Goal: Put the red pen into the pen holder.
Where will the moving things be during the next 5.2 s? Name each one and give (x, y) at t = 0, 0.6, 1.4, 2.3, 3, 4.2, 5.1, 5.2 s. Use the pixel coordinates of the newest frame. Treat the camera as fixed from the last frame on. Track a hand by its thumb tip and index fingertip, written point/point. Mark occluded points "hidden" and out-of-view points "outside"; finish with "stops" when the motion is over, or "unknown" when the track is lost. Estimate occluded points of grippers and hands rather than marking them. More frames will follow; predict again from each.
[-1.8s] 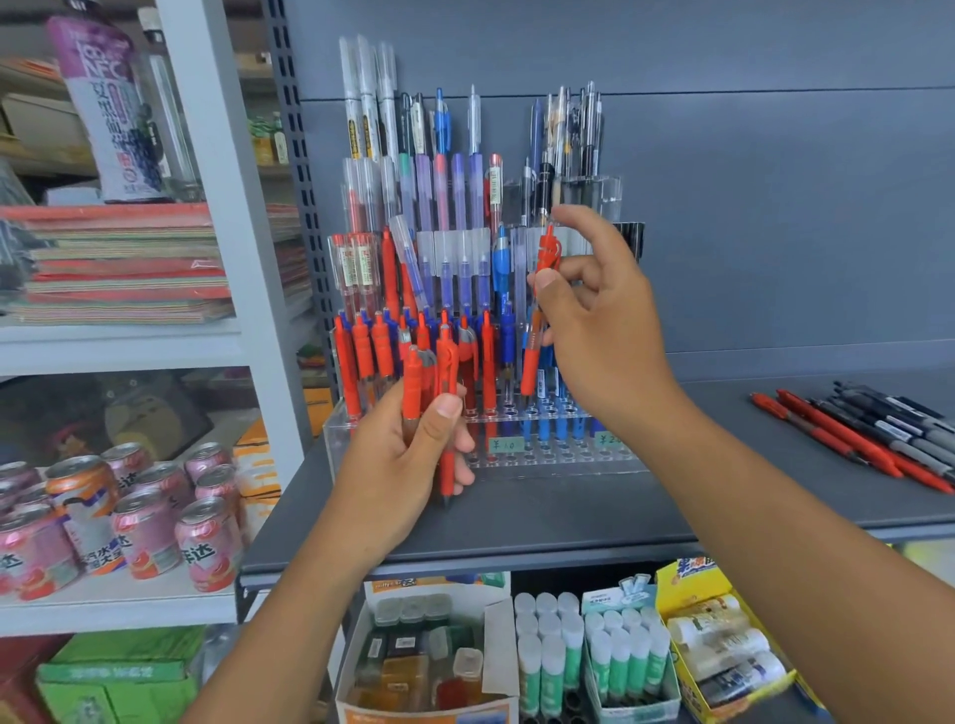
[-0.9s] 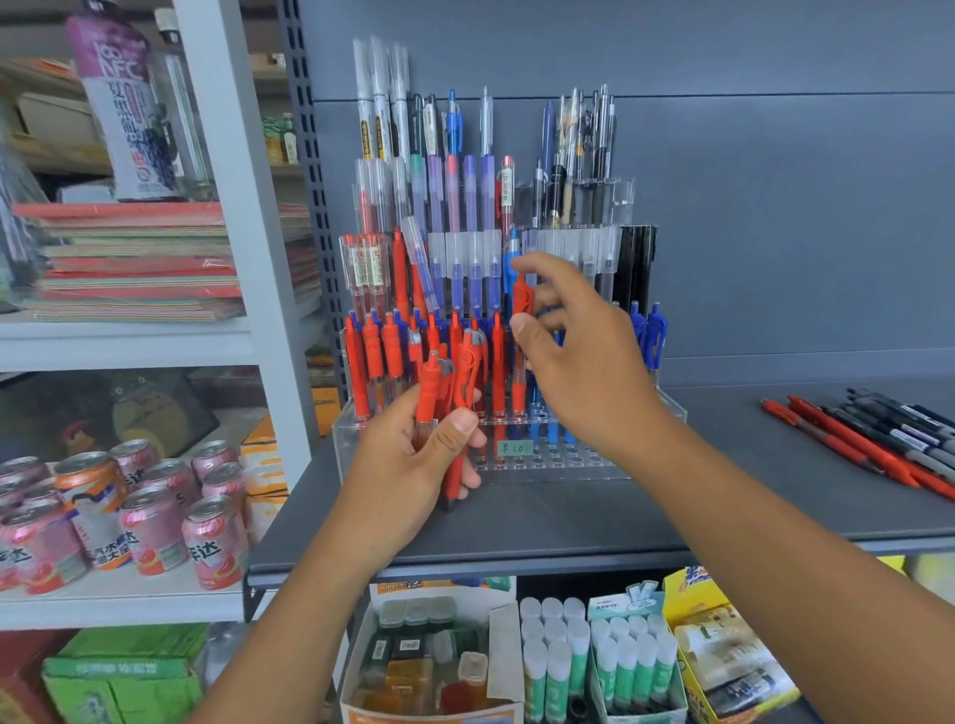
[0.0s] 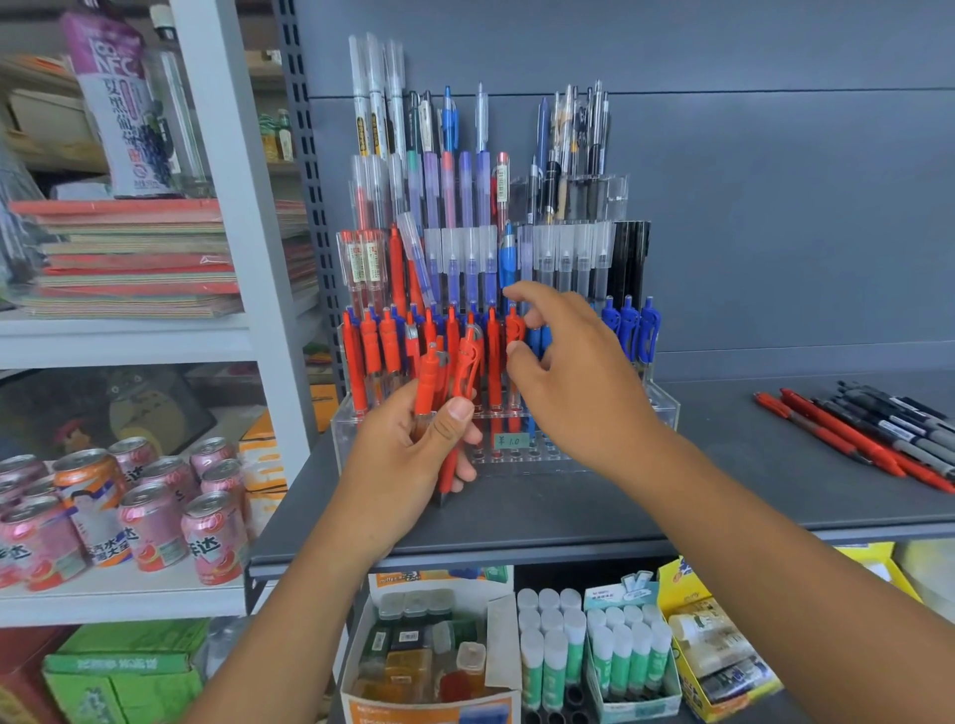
red pen with clear barrel: hidden (496, 336) (549, 307) (532, 358) (538, 350) stops
red pen with silver clip: hidden hidden hidden hidden (546, 287) (561, 332) (554, 367) (558, 350)
bunch of red pens: (449, 397) (428, 391) (446, 390) (439, 379) (417, 380) (448, 370) stops
left hand: (467, 400)/(474, 400) (461, 397)/(465, 390) (472, 410)/(481, 410) (459, 404)/(459, 397) (455, 391)/(460, 397) (443, 390)/(465, 414) stops
right hand: (514, 334)/(505, 279) (496, 308)/(484, 312) (550, 276)/(553, 212) (519, 332)/(500, 301) (563, 248)/(548, 235) (564, 292)/(556, 233) (557, 346)/(536, 295) (559, 343)/(540, 293)

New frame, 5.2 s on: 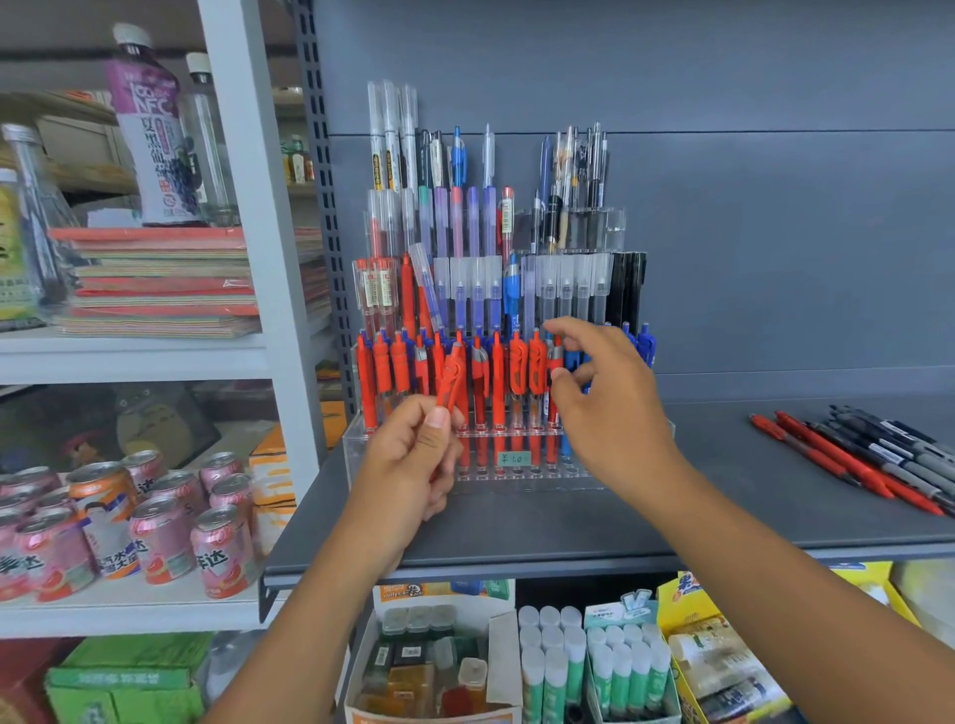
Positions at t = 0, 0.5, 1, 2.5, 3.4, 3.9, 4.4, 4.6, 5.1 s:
red pen with clear barrel: hidden (474, 386) (581, 329) (575, 377) stops
bunch of red pens: (833, 454) (833, 454) (833, 454) (833, 454) (833, 454) (849, 480) (801, 471) (786, 437) (752, 355)
left hand: (446, 409)/(466, 431) (472, 416)/(480, 440) (483, 446)/(471, 424) (553, 442)/(533, 408) (877, 441)/(815, 441) (894, 462)/(886, 472) (860, 452)/(847, 481) (776, 435)/(750, 426) (794, 376)/(777, 375)
right hand: (560, 366)/(542, 319) (462, 390)/(454, 395) (592, 276)/(593, 228) (652, 385)/(639, 355) (947, 427)/(927, 415) outside/(927, 405) (951, 424)/(924, 412) (939, 424)/(909, 411) (888, 412)/(862, 380)

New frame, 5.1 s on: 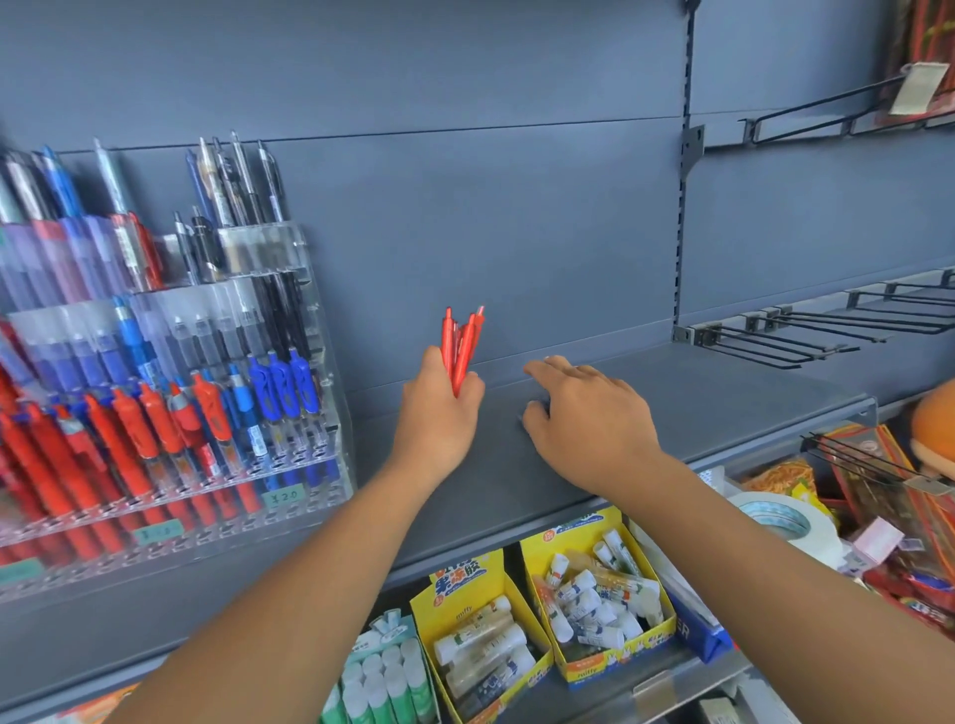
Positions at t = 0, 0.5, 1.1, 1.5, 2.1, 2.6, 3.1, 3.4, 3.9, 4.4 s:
bunch of red pens: (460, 351) (364, 389) (191, 437) (203, 457) (167, 446) (150, 449) (147, 450) (170, 445) (157, 452) (135, 447)
red pen with clear barrel: hidden hidden (35, 417) (44, 381) (146, 386) (122, 418) (138, 440) (71, 428) stops
solid red pen: hidden hidden hidden hidden hidden hidden hidden hidden (25, 458) (110, 395)
left hand: (470, 370)/(461, 372) (368, 410)/(364, 417) (191, 464)/(192, 454) (182, 482)/(188, 469) (134, 465)/(160, 451) (114, 470)/(138, 466) (113, 465)/(133, 466) (136, 482)/(138, 487) (129, 469)/(149, 467) (103, 463)/(139, 448)
right hand: (536, 392)/(527, 363) (395, 384)/(376, 360) (164, 394)/(139, 425) (187, 318)/(154, 339) (231, 321)/(215, 280) (209, 356)/(192, 316) (222, 395)/(208, 356) (181, 418)/(154, 376) (138, 435)/(126, 444) (201, 334)/(190, 325)

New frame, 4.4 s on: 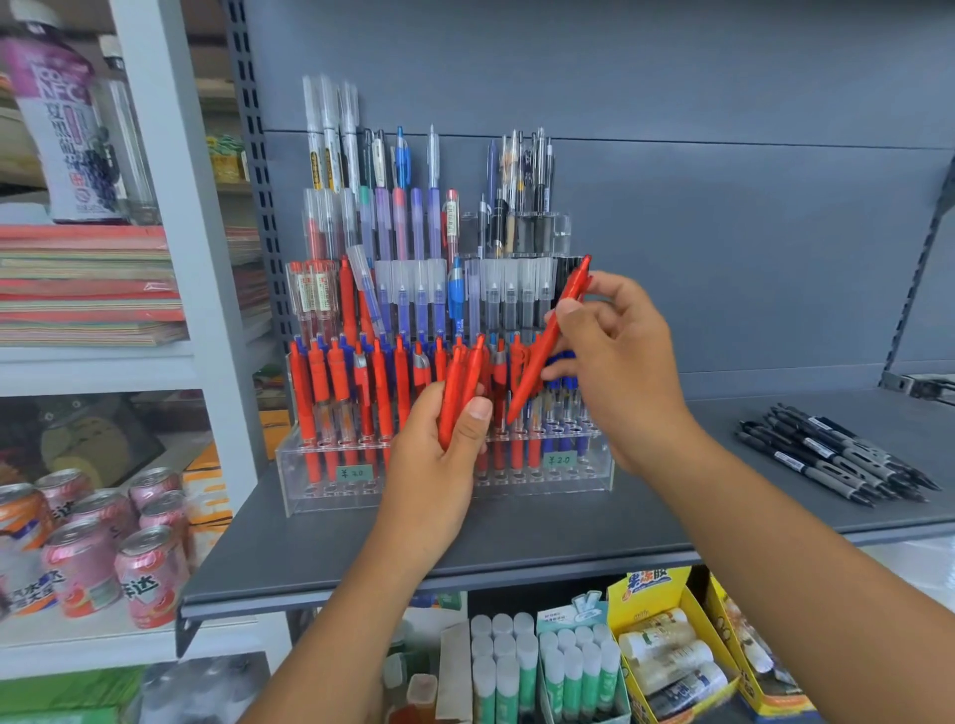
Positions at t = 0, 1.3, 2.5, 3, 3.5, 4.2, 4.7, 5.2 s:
bunch of red pens: (460, 388) (466, 388) (462, 399) (458, 389) (488, 384) (495, 380) (495, 381) hidden
solid red pen: (549, 337) (556, 377) (554, 389) stops
solid red pen: hidden hidden (497, 369) (550, 336) (589, 344) (573, 375) (573, 388) (574, 385)
left hand: (485, 395)/(494, 389) (474, 404)/(479, 426) (492, 401)/(505, 405) (475, 394)/(485, 385) (471, 414)/(490, 436) (498, 414)/(497, 392) (495, 413)/(494, 389) (508, 414)/(517, 388)
right hand: (562, 300)/(564, 290) (560, 343)/(550, 301) (490, 377)/(484, 400) (568, 298)/(561, 312) (593, 304)/(603, 256) (575, 341)/(568, 307) (583, 354)/(567, 325) (494, 379)/(484, 380)

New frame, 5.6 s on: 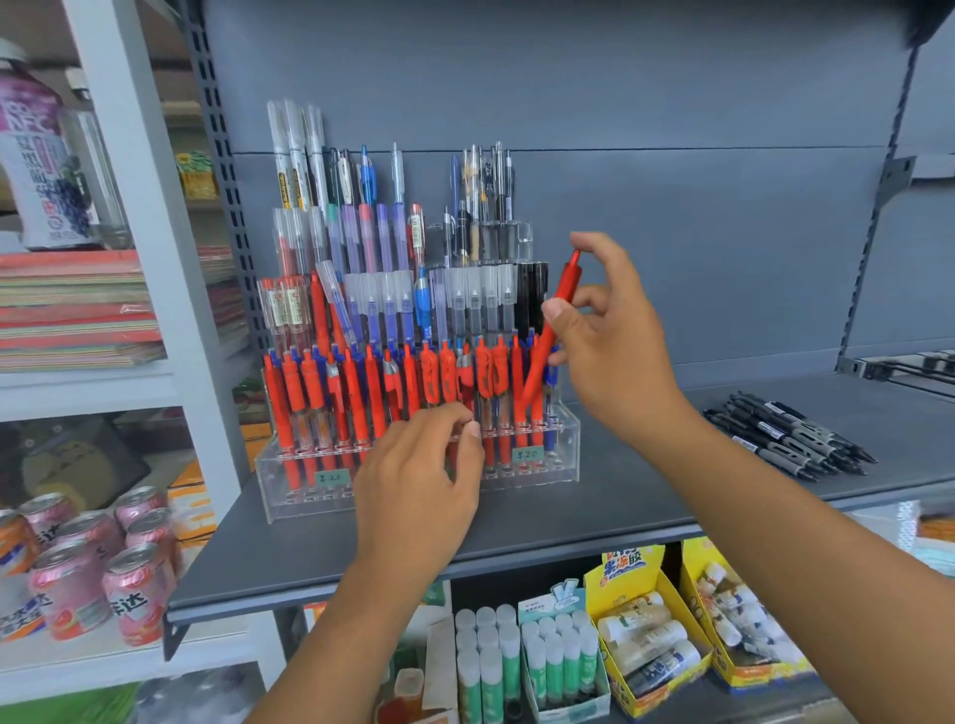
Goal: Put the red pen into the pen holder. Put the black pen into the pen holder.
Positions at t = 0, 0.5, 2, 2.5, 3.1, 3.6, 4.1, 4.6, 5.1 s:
solid red pen: (549, 331) (567, 343) (555, 379) stops
bunch of black pens: (785, 434) (785, 434) (785, 434) (785, 434) (777, 445) (759, 449) (724, 449) (700, 412) (702, 357)
left hand: (467, 429)/(469, 422) (480, 441)/(455, 415) (641, 424)/(607, 399) (789, 408)/(746, 401) (811, 411)/(723, 410) (782, 417)/(733, 426) (752, 426)/(705, 388) (718, 393)/(713, 394) (718, 379)/(713, 348)
right hand: (553, 298)/(568, 234) (568, 315)/(573, 259) (700, 403)/(700, 351) (835, 400)/(831, 366) (854, 394)/(847, 375) (841, 388)/(833, 371) (828, 395)/(820, 383) (810, 394)/(798, 380) (798, 354)/(783, 334)

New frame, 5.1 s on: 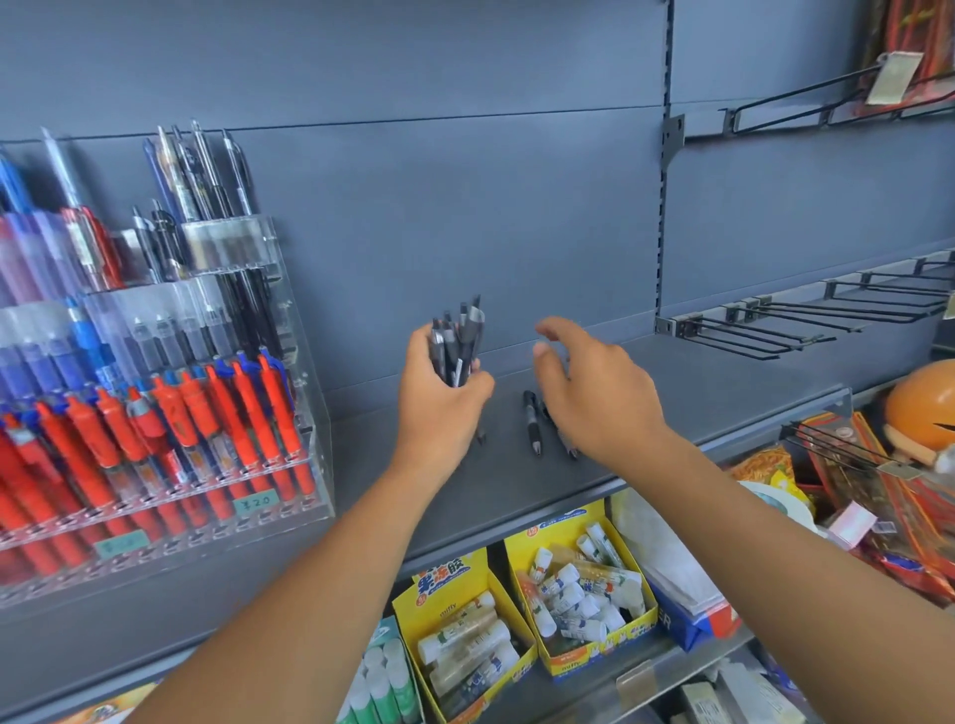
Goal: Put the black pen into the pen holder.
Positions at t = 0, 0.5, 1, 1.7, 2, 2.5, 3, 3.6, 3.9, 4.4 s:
bunch of black pens: (457, 355) (444, 374) (348, 407) outside outside outside outside outside outside outside
left hand: (479, 376)/(465, 344) (477, 390)/(481, 387) (413, 411)/(416, 402) (67, 487)/(81, 489) outside outside outside outside outside outside
right hand: (542, 341)/(538, 319) (473, 356)/(442, 340) (411, 348)/(393, 317) (10, 425)/(29, 384) outside outside outside outside outside outside

